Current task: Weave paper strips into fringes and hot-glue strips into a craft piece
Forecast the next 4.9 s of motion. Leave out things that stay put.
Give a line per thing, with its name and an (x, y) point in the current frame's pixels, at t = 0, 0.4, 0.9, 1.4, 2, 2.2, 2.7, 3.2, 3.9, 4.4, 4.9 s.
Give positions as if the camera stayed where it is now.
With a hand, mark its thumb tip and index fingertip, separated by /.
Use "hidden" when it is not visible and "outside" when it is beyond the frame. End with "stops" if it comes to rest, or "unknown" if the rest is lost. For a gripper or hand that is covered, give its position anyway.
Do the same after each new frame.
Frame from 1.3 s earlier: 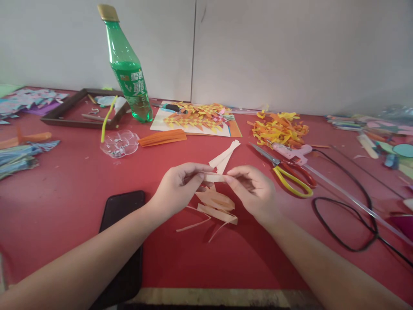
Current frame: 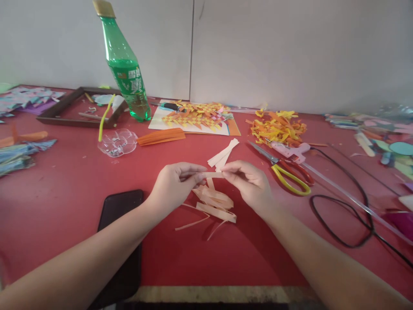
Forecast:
peach paper strip: (212, 175) (221, 200) hidden hidden hidden hidden hidden hidden hidden hidden hidden
peach paper strip: hidden hidden (217, 158) (217, 165) (227, 193) (224, 195) (214, 181) (217, 181) (220, 175) stops
left hand: (205, 175)/(206, 174) (211, 196)/(213, 197) (215, 182)/(210, 180) (212, 171)/(203, 174) (209, 179)/(212, 179) (208, 177)/(209, 168) (220, 189)/(224, 182) (215, 184)/(215, 183) (211, 173)/(203, 165) (208, 170)/(201, 165) (203, 168)/(204, 165)
right hand: (224, 171)/(222, 171) (223, 169)/(215, 162) (225, 172)/(217, 157) (239, 184)/(229, 162) (218, 193)/(211, 187) (216, 196)/(209, 183) (229, 177)/(228, 183) (224, 183)/(226, 177) (226, 178)/(234, 178) (232, 172)/(238, 171) (240, 161)/(239, 158)

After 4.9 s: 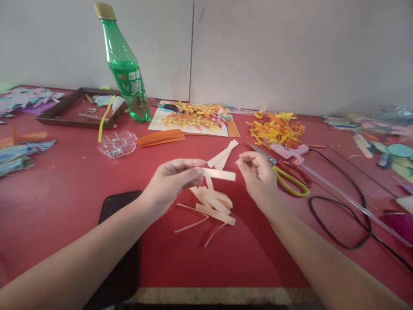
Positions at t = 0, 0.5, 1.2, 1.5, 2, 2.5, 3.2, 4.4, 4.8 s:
peach paper strip: (218, 174) (218, 201) hidden hidden hidden hidden hidden hidden hidden
peach paper strip: hidden hidden (213, 168) (219, 182) (219, 180) (216, 176) (214, 176) (205, 166) (218, 202)
left hand: (202, 169)/(204, 166) (211, 188)/(206, 197) (213, 177)/(209, 175) (213, 182)/(214, 184) (211, 179)/(209, 179) (208, 174)/(203, 172) (209, 175)/(202, 166) (197, 165)/(196, 163) (211, 194)/(214, 198)
right hand: (239, 162)/(238, 159) (221, 170)/(214, 163) (226, 195)/(215, 170) (226, 186)/(220, 168) (223, 183)/(223, 174) (228, 175)/(229, 174) (227, 175)/(230, 173) (232, 167)/(233, 168) (219, 169)/(212, 160)

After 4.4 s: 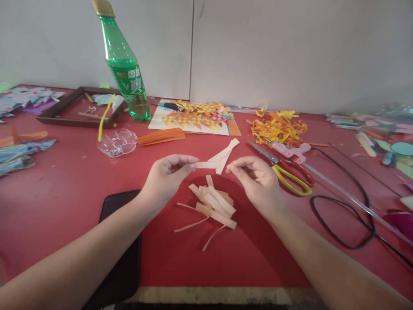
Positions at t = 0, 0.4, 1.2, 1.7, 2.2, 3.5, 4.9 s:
peach paper strip: (205, 164) (219, 202) hidden hidden hidden hidden hidden
peach paper strip: hidden hidden (211, 164) (215, 170) (213, 175) (214, 171) hidden
left hand: (197, 164)/(197, 162) (211, 194)/(215, 197) (211, 170)/(203, 166) (210, 171)/(202, 167) (214, 178)/(207, 163) (207, 168)/(202, 166) (213, 182)/(204, 155)
right hand: (233, 166)/(234, 167) (219, 168)/(213, 159) (227, 195)/(221, 162) (229, 181)/(227, 155) (225, 177)/(220, 176) (226, 172)/(225, 177) (225, 190)/(214, 166)

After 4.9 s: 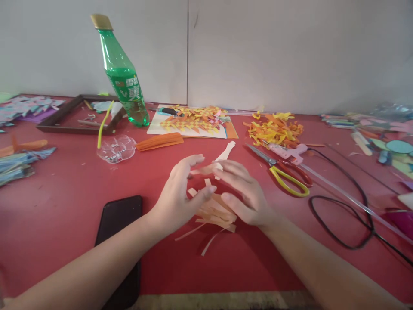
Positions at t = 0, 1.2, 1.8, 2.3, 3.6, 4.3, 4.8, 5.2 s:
peach paper strip: (207, 169) (206, 181) (218, 180) (220, 180) (216, 176) (220, 209) hidden hidden
peach paper strip: hidden hidden hidden hidden hidden hidden (213, 166) (216, 158)
left hand: (211, 186)/(202, 160) (213, 185)/(205, 182) (210, 181)/(212, 183) (210, 180)/(206, 185) (208, 178)/(208, 178) (203, 198)/(207, 202) (200, 188)/(208, 191) (201, 183)/(202, 171)
right hand: (223, 193)/(212, 170) (221, 187)/(225, 185) (225, 182)/(222, 179) (225, 182)/(224, 181) (230, 175)/(231, 180) (221, 171)/(215, 163) (221, 171)/(215, 163) (232, 177)/(225, 156)

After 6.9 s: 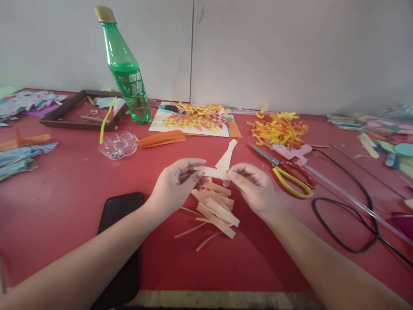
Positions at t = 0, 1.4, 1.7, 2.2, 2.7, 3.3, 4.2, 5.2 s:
peach paper strip: (214, 173) (214, 175) (216, 178) (226, 172) (224, 169) (220, 163) (218, 161) (217, 159)
left hand: (205, 172)/(204, 164) (207, 173)/(202, 173) (206, 174)/(204, 173) (203, 170)/(198, 169) (201, 165)/(197, 164) (196, 162)/(192, 161) (193, 158)/(188, 156) (192, 158)/(187, 156)
right hand: (229, 173)/(228, 176) (226, 173)/(225, 176) (226, 175)/(222, 173) (224, 181)/(226, 167) (234, 168)/(237, 166) (242, 161)/(247, 154) (244, 160)/(248, 154) (244, 160)/(245, 161)

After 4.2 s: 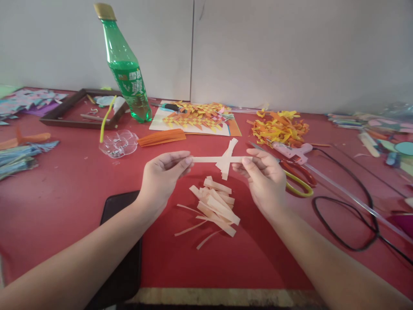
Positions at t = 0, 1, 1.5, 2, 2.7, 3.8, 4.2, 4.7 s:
peach paper strip: (218, 159) (218, 157) (215, 158) (221, 170) (219, 175) (214, 181) stops
left hand: (193, 157)/(188, 154) (193, 156)/(188, 155) (205, 165)/(200, 163) (217, 181)/(218, 175) (212, 177)/(212, 174) (219, 186)/(217, 173) stops
right hand: (245, 158)/(249, 153) (244, 158)/(246, 159) (230, 174)/(229, 174) (223, 182)/(219, 181) (226, 184)/(215, 178) (222, 187)/(214, 185) (221, 187)/(213, 186) (220, 192)/(216, 186)

